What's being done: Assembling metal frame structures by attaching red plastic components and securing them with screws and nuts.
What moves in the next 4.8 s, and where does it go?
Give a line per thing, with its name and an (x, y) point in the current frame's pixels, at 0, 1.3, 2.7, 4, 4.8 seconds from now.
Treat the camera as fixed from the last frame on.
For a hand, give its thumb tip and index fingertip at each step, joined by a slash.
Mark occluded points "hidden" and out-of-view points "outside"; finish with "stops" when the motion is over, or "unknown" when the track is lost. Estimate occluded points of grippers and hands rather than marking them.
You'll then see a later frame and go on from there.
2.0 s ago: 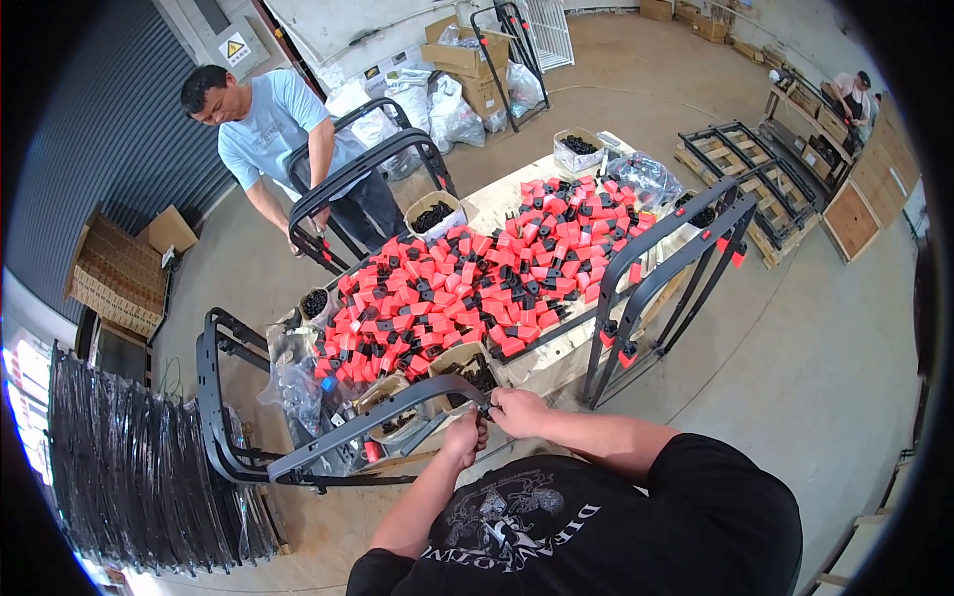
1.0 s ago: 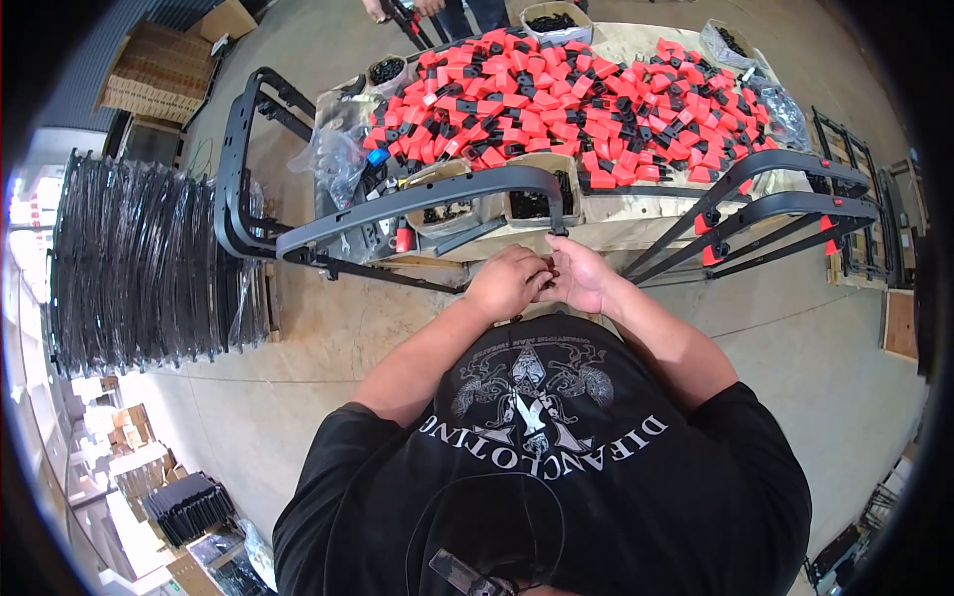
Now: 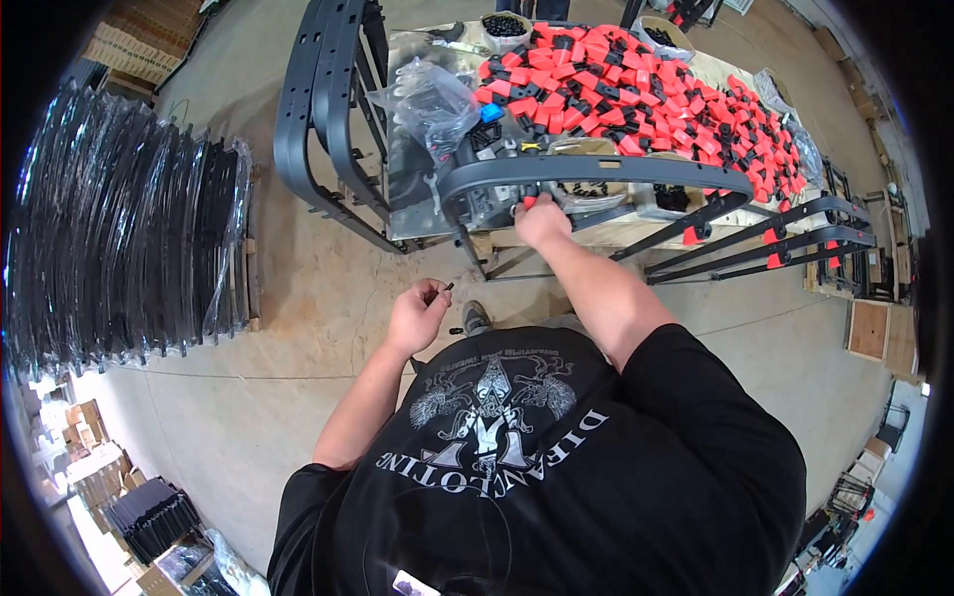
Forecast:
red and black plastic clip: (531, 200) (459, 260) (461, 255) hidden (462, 249)
small black screw: (447, 288) (439, 242) (448, 243) hidden hidden
small black nut: hidden hidden hidden (484, 267) (471, 243)
left hand: (448, 296)/(447, 298) (431, 242)/(437, 244) (445, 238)/(445, 248) (471, 278)/(469, 258) (455, 261)/(447, 256)
right hand: (520, 206)/(539, 206) (446, 277)/(473, 266) (458, 275)/(468, 259) (510, 223)/(466, 247) (474, 251)/(472, 245)

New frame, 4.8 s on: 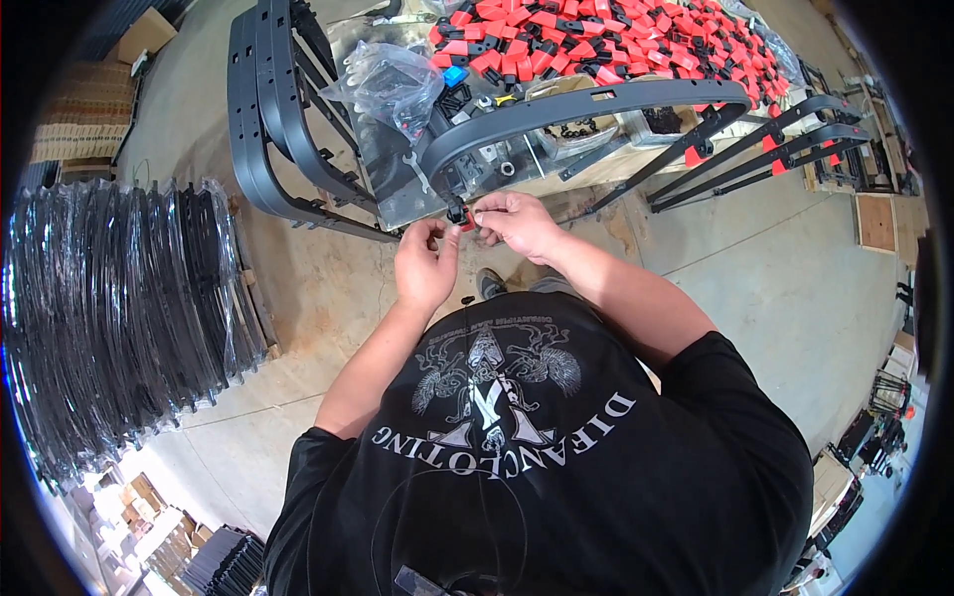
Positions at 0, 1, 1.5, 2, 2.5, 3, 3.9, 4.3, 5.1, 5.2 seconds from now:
yellow and black T-handle hex key: (502, 98) (502, 98) (502, 98) (502, 98) (502, 98) (531, 116) (602, 169) (508, 201) (458, 243) (438, 240)
silver ratchet wrench: hidden hidden hidden hidden hidden hidden (591, 175) (536, 200) (503, 261) (528, 243)
left hand: (459, 236)/(449, 233) (451, 218)/(441, 228) unknown
right hand: (476, 220)/(472, 215) (469, 185)/(472, 224) (469, 190)/(473, 222) (461, 196)/(462, 219) (584, 241)/(583, 257) (665, 293)/(665, 301) (597, 181)/(575, 190) (522, 216)/(516, 206) (527, 262)/(524, 245) (534, 259)/(536, 244)

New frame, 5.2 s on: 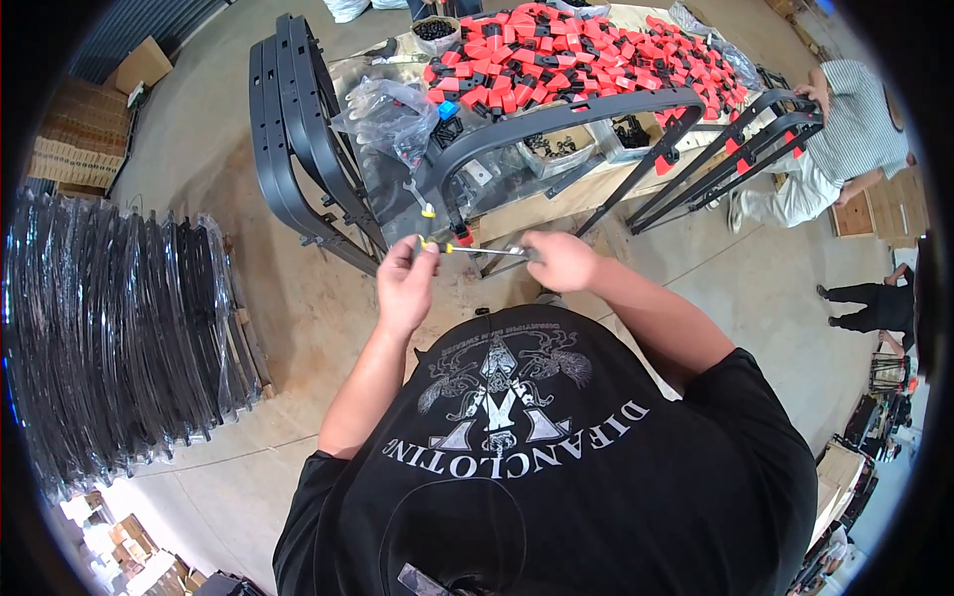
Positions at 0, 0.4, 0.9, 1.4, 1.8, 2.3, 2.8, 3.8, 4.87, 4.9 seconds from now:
yellow and black T-handle hex key: (444, 247) (408, 255) (422, 257) stops
silver ratchet wrench: (523, 252) (534, 237) (555, 231) (546, 244) (494, 234) (473, 227) (484, 280) (474, 274) (481, 271) (482, 282)
left hand: (428, 246)/(434, 244) (404, 237)/(403, 237) (420, 237)/(418, 237) (425, 230)/(424, 230) (430, 228)/(427, 232) (430, 229)/(427, 232) (433, 229)/(425, 236) stops
right hand: (530, 265)/(530, 253) (528, 243)/(532, 245) (550, 260)/(551, 245) (544, 265)/(539, 258) (494, 243)/(491, 240) (478, 250)/(480, 232) (460, 254)/(465, 256) (458, 260)/(461, 266) (470, 257)/(475, 257) (466, 263)/(470, 268)

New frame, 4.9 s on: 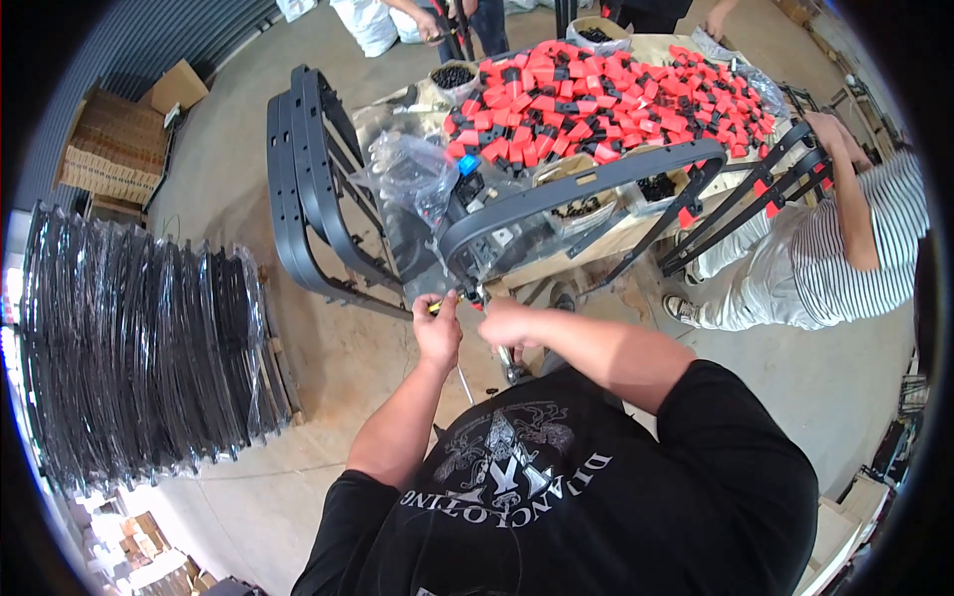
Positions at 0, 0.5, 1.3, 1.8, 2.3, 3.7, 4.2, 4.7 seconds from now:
yellow and black T-handle hex key: (444, 316) (449, 314) (446, 315) (447, 318) (450, 314) (396, 323) (658, 258) (712, 243)
silver ratchet wrench: (501, 343) (496, 324) (499, 318) (496, 313) (500, 313) (682, 322) (698, 267) (694, 247)
left hand: (452, 291)/(442, 301) (453, 287)/(442, 295) (452, 291)/(445, 300) (473, 323)/(457, 322) (471, 312)/(466, 317) (412, 308)/(414, 322) (661, 278)/(655, 277) (699, 247)/(698, 248)
right hand: (485, 323)/(490, 328) (490, 321)/(498, 311) (489, 324)/(502, 305) (487, 346)/(511, 310) (496, 327)/(507, 315) (676, 341)/(677, 339) (701, 284)/(688, 286) (714, 244)/(697, 250)

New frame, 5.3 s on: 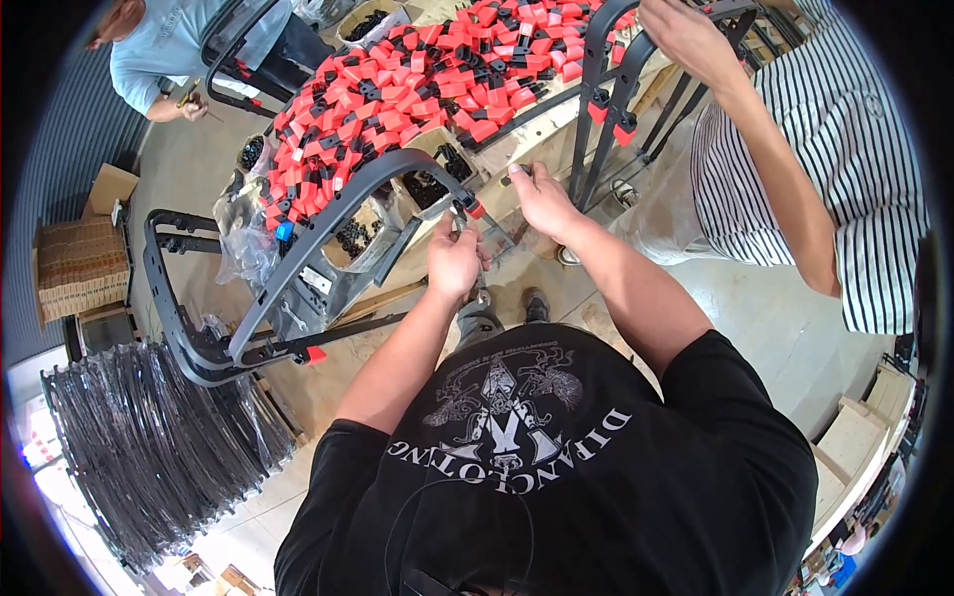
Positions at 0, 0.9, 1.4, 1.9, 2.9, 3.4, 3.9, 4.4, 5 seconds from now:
yellow and black T-handle hex key: (517, 174) (501, 179) (508, 178) (508, 174) (506, 173) (508, 173) (501, 173) stops
silver ratchet wrench: (470, 253) (480, 252) (487, 231) (495, 250) (490, 248) (500, 246) (489, 245) stops
left hand: (472, 226)/(454, 212) (481, 224)/(480, 215) (493, 222)/(498, 232) (487, 231)/(489, 234) (494, 224)/(503, 225) (488, 225)/(490, 230) (497, 225)/(497, 231) (490, 227)/(480, 227) (495, 228)/(488, 236)
right hand: (513, 169)/(525, 173) (504, 164)/(496, 173) (499, 159)/(502, 184) (487, 175)/(503, 192) (484, 177)/(505, 200) (484, 175)/(503, 191) (481, 177)/(500, 191) (478, 175)/(494, 187) (482, 179)/(493, 184)

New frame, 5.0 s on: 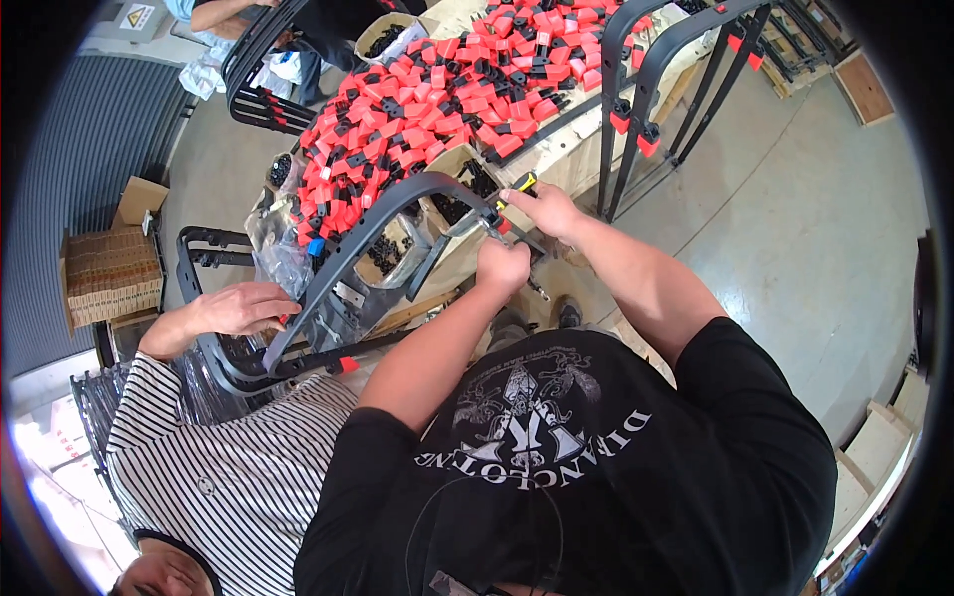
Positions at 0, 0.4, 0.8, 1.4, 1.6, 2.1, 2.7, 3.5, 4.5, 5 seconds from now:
yellow and black T-handle hex key: (523, 188) (532, 195) (529, 195) (532, 193) (526, 190) (637, 215) (654, 294) (591, 359) (727, 378) hidden
silver ratchet wrench: (510, 256) (516, 256) (511, 251) (479, 299) (448, 316) (450, 334) (472, 356) hidden (552, 478) (537, 492)
left hand: (521, 243)/(515, 250) (520, 242)/(511, 250) (518, 240)/(507, 245) (481, 276)/(477, 280) (461, 310)/(460, 314) (458, 342)/(459, 344) (480, 369)/(477, 366) (440, 487)/(434, 480) (562, 487)/(557, 490) (546, 502)/(543, 503)
right hand: (507, 195)/(518, 198) (536, 232)/(548, 233) (553, 258)/(574, 263) (535, 211)/(536, 211) (536, 209)/(534, 208) (622, 235)/(625, 240) (656, 313)/(663, 317) (605, 379)/(609, 374) (729, 396)/(736, 392) (703, 401)/(708, 393)

